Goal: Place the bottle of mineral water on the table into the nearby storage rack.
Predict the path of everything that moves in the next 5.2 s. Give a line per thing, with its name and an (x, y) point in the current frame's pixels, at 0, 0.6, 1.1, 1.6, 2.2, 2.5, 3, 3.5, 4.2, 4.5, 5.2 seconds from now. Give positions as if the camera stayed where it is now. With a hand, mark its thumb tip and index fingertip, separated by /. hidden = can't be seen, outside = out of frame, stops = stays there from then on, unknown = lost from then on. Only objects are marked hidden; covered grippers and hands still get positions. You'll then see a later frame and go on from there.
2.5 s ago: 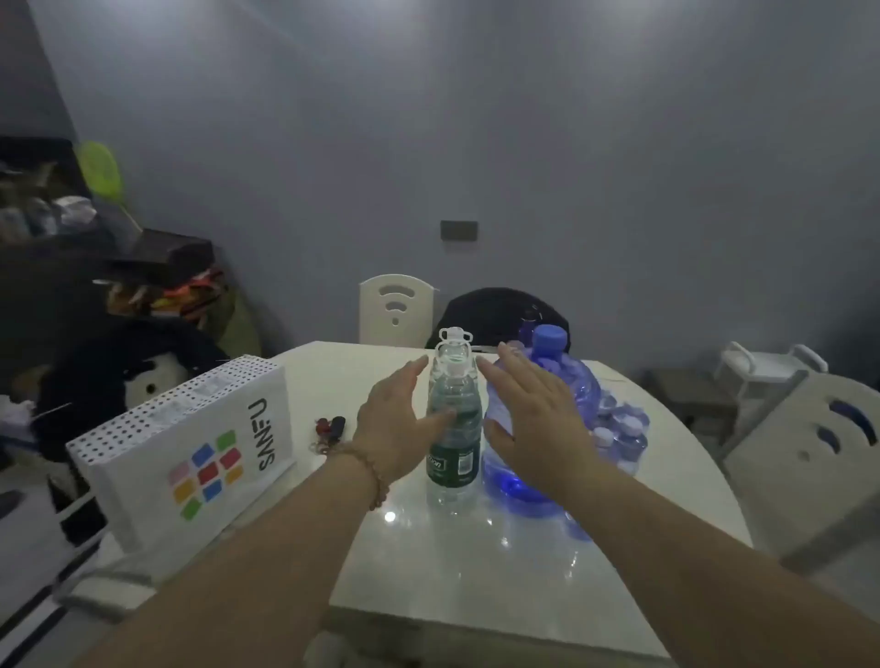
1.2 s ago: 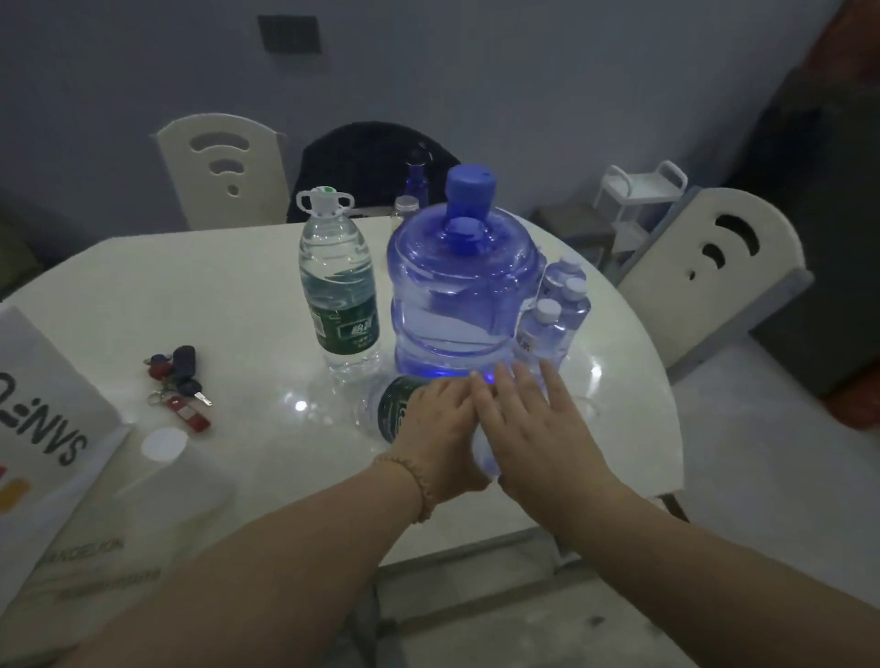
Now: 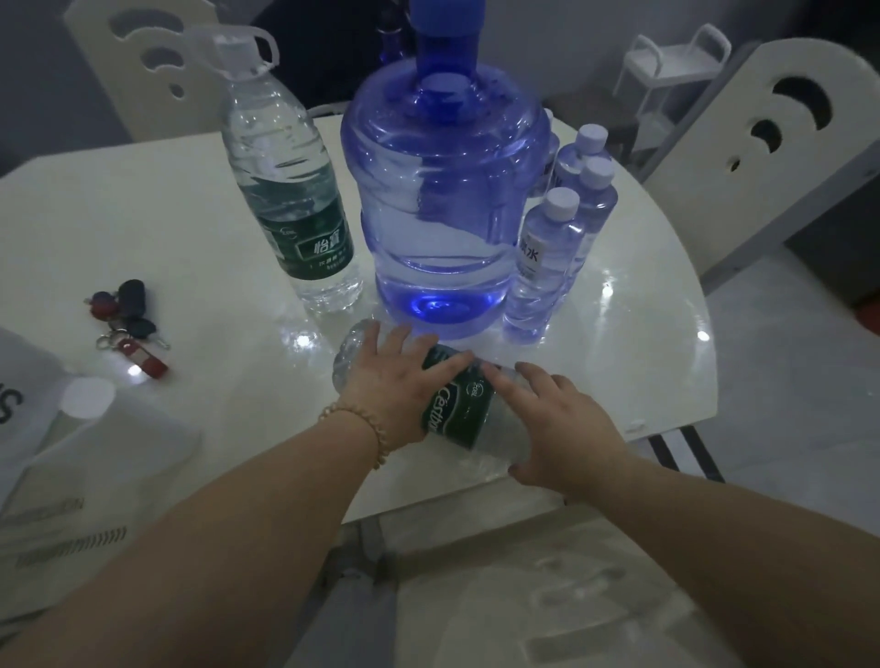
large green-label water bottle: (461, 397) (732, 383) outside outside outside outside outside outside (711, 44) (698, 56) (705, 50)
left hand: (430, 424)/(468, 347) (665, 407)/(747, 310) outside outside outside outside (864, 5)/outside (777, 9)/outside (694, 39)/(729, 25) (686, 46)/(715, 39) (689, 49)/(720, 25)
right hand: (507, 473)/(486, 358) (803, 500)/(835, 336) outside outside outside outside outside (820, 14)/outside (721, 38)/(738, 10) (704, 53)/(725, 22) (710, 51)/(731, 18)

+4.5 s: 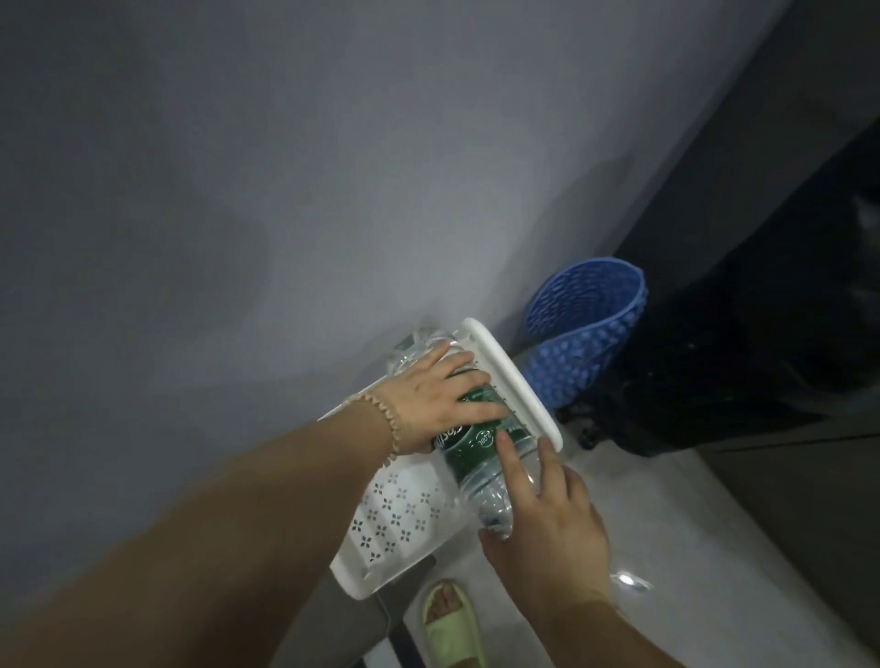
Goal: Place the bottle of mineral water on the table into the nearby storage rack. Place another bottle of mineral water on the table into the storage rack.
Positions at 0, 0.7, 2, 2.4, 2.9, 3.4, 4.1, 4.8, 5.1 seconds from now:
left hand: (430, 422)/(503, 403) (441, 437)/(503, 378) unknown
right hand: (475, 532)/(510, 428) (489, 538)/(523, 458) unknown

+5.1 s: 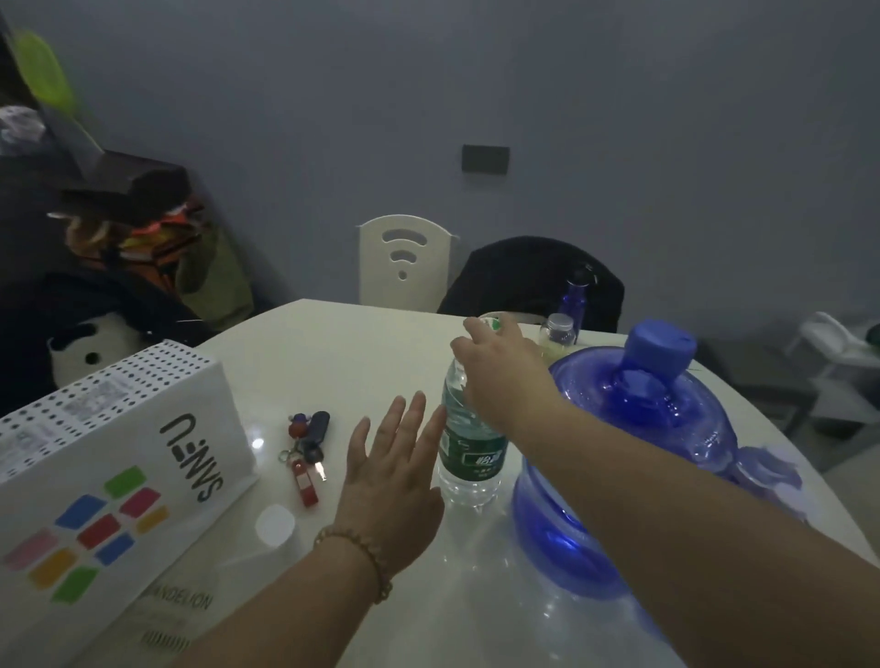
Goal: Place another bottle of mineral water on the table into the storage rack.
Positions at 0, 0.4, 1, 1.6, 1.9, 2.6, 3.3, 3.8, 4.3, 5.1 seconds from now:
large green-label water bottle: (474, 424) (489, 446) (515, 554) (526, 607) (524, 632) (520, 655) outside outside outside outside
left hand: (442, 484)/(440, 405) (518, 483)/(482, 377) (589, 622)/(600, 580) outside/(631, 632) outside/(567, 573) outside/(537, 608) outside unknown
right hand: (466, 384)/(457, 339) (515, 499)/(490, 431) outside/(599, 605) outside outside/(585, 611) outside/(562, 629) outside unknown

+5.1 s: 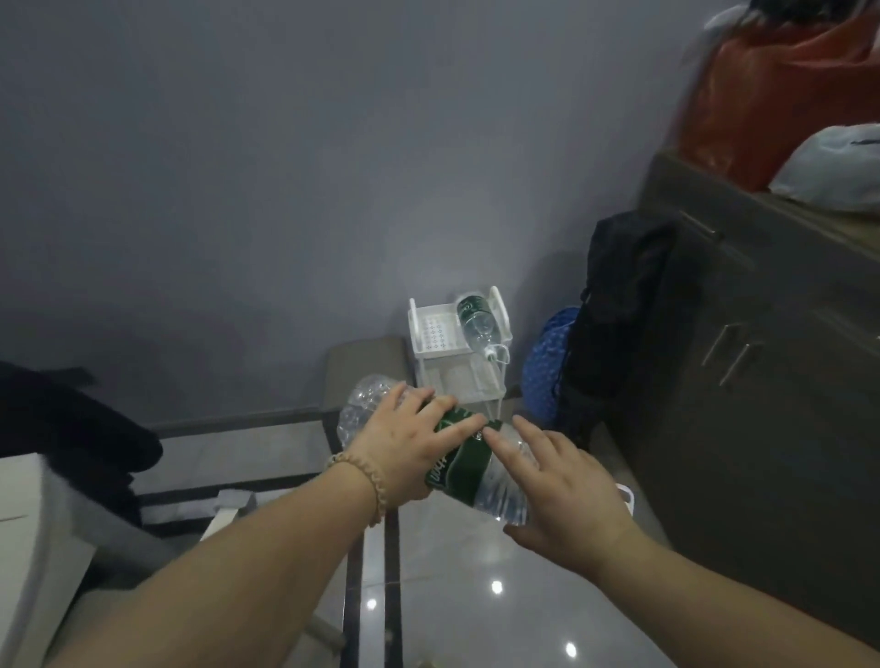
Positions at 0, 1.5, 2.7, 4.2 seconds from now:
large green-label water bottle: (463, 457) (441, 323) stops
left hand: (440, 482)/(483, 411) (425, 313)/(459, 303) (430, 319)/(464, 310) (346, 370)/(316, 297)
right hand: (500, 528)/(489, 422) (430, 325)/(451, 295) (432, 336)/(451, 305) (383, 376)/(377, 300)

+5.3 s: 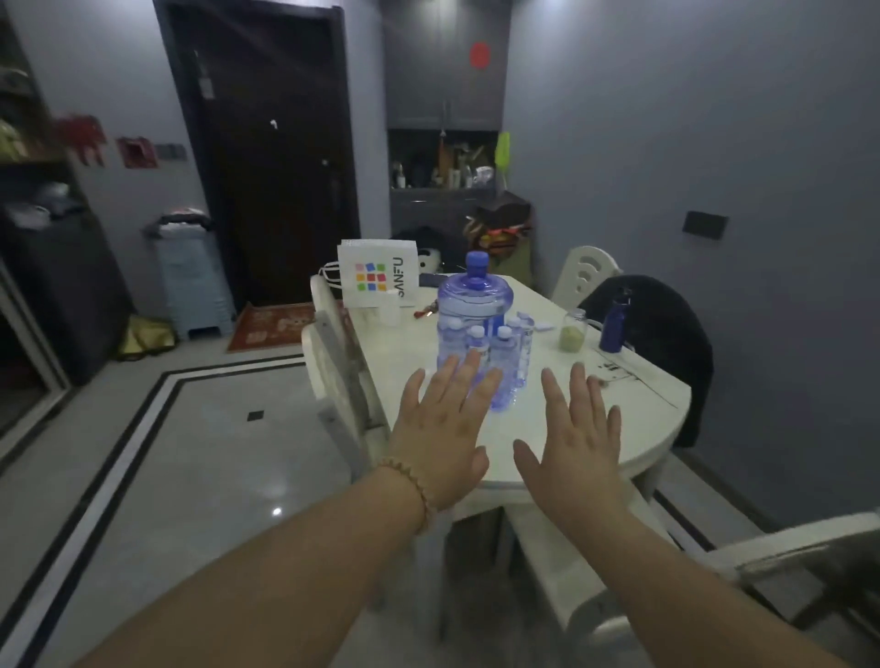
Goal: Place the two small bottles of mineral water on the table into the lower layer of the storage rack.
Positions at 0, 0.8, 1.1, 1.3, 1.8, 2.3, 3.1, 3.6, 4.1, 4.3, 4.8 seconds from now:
small white-capped water bottle: (452, 347) (452, 347) (448, 346) (446, 345) (439, 343) (424, 367) (424, 392) (429, 397) (460, 392) (519, 380) outside
small white-capped water bottle: (476, 351) (476, 351) (476, 351) (476, 351) (461, 364) (449, 388) (453, 409) (458, 415) (480, 425) (551, 419) outside
left hand: (492, 437)/(498, 357) (408, 335)/(422, 293) (427, 337)/(443, 306) (437, 336)/(453, 308) (440, 339)/(455, 316) (412, 380)/(429, 368) (417, 423)/(428, 402) (418, 419)/(437, 399) (427, 429)/(454, 395) (475, 428)/(508, 387) outside
right hand: (515, 435)/(551, 366) (436, 354)/(456, 318) (444, 355)/(462, 320) (450, 344)/(464, 313) (459, 353)/(467, 327) (428, 405)/(431, 386) (414, 424)/(436, 406) (426, 427)/(441, 406) (427, 439)/(453, 413) (481, 439)/(512, 406) outside

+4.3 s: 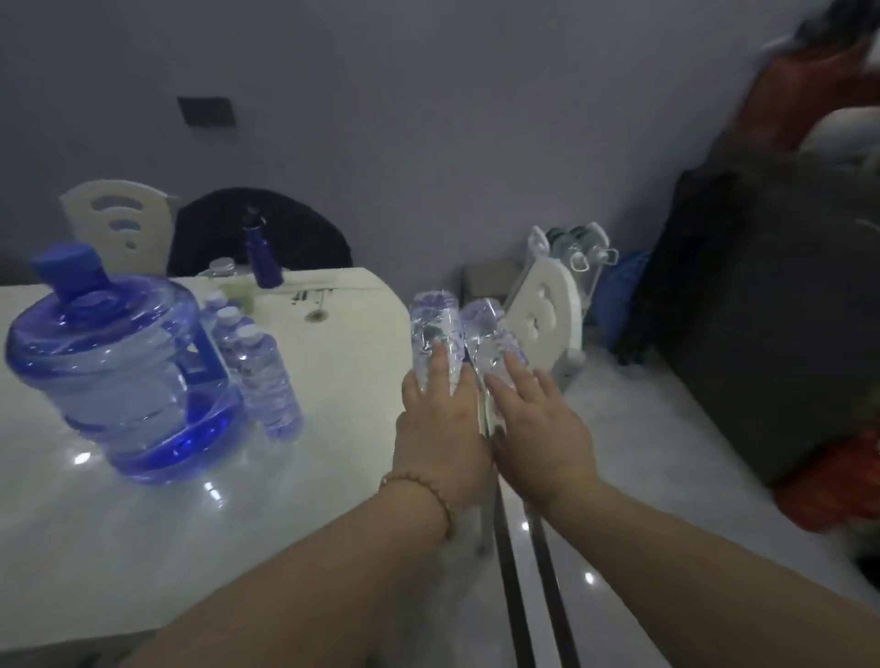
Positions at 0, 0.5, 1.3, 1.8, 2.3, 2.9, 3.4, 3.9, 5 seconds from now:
small white-capped water bottle: (437, 344) (746, 280) (684, 257) (630, 259) (589, 292) (569, 294) (569, 296) (573, 295) (568, 291)
small white-capped water bottle: (495, 347) (769, 292) (697, 278) (641, 276) (601, 306) (582, 294) (577, 297) (580, 300) (573, 293)
left hand: (489, 425)/(471, 355) (788, 351)/(782, 287) (710, 293)/(703, 258) (651, 282)/(643, 259) (607, 308)/(598, 292) (582, 307)/(574, 293) (574, 296)/(573, 297) (584, 309)/(578, 290) (572, 305)/(573, 290)
right hand: (495, 428)/(486, 368) (803, 349)/(796, 296) (712, 291)/(710, 265) (658, 277)/(649, 259) (613, 308)/(606, 294) (584, 306)/(584, 293) stops

